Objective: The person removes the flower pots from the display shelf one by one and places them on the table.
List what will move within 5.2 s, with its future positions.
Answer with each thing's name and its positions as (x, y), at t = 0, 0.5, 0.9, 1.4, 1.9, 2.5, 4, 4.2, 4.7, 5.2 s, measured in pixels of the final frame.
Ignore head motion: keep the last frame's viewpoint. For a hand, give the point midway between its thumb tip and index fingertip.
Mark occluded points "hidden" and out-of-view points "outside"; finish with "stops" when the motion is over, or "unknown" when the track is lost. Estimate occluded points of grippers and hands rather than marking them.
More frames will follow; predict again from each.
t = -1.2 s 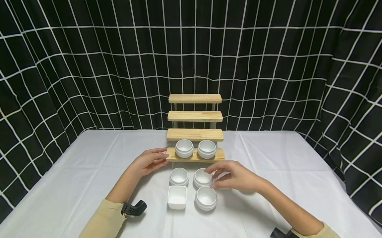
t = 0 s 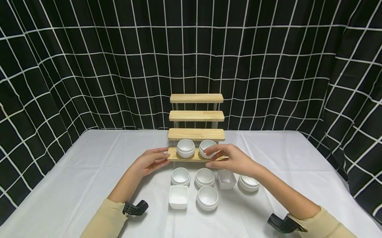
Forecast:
right hand: (213, 156) (210, 148) (207, 143) (202, 137) (198, 135) (195, 137) (190, 145) stops

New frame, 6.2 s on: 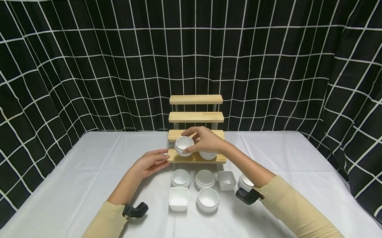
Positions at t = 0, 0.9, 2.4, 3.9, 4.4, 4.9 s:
round white flower pot: (184, 146) (190, 150) (207, 160) (230, 172) (233, 179) (233, 186)
right hand: (192, 141) (197, 145) (212, 155) (233, 165) (236, 171) (237, 177)

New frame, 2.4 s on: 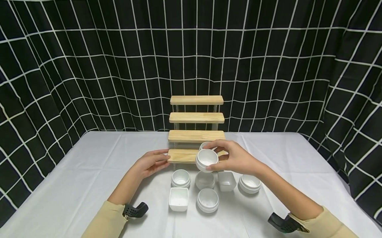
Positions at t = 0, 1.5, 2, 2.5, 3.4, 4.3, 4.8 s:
round white flower pot: (207, 161) (230, 173) (233, 180) (233, 187) (234, 194) (234, 201) (233, 202)
right hand: (213, 155) (233, 166) (236, 172) (237, 178) (237, 185) (238, 191) (237, 192)

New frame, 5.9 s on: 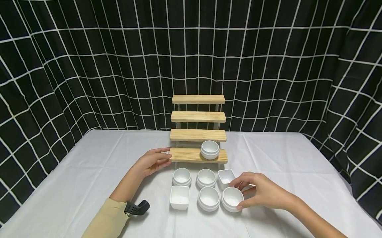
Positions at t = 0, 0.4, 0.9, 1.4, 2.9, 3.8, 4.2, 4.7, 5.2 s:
right hand: (238, 189) (239, 186) (239, 182) (237, 174) (229, 150) (223, 146) (220, 145) stops

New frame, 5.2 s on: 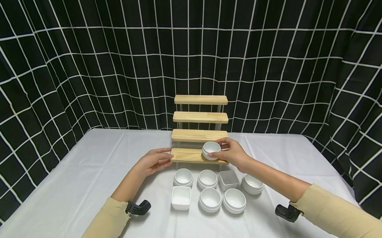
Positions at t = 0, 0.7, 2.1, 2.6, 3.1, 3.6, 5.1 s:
round white flower pot: (212, 151) (213, 149) (225, 150) (230, 151) (238, 155) (246, 161) (263, 183)
right hand: (219, 146) (219, 145) (231, 145) (235, 147) (242, 150) (250, 155) (266, 175)

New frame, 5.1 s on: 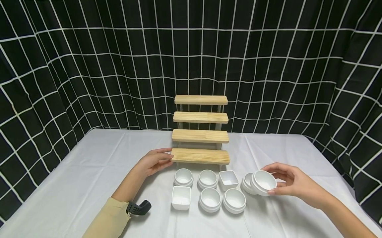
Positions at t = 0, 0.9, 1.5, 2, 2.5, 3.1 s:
round white flower pot: (263, 183) (266, 195) (265, 201) (263, 204) stops
right hand: (266, 175) (268, 186) (267, 191) stops

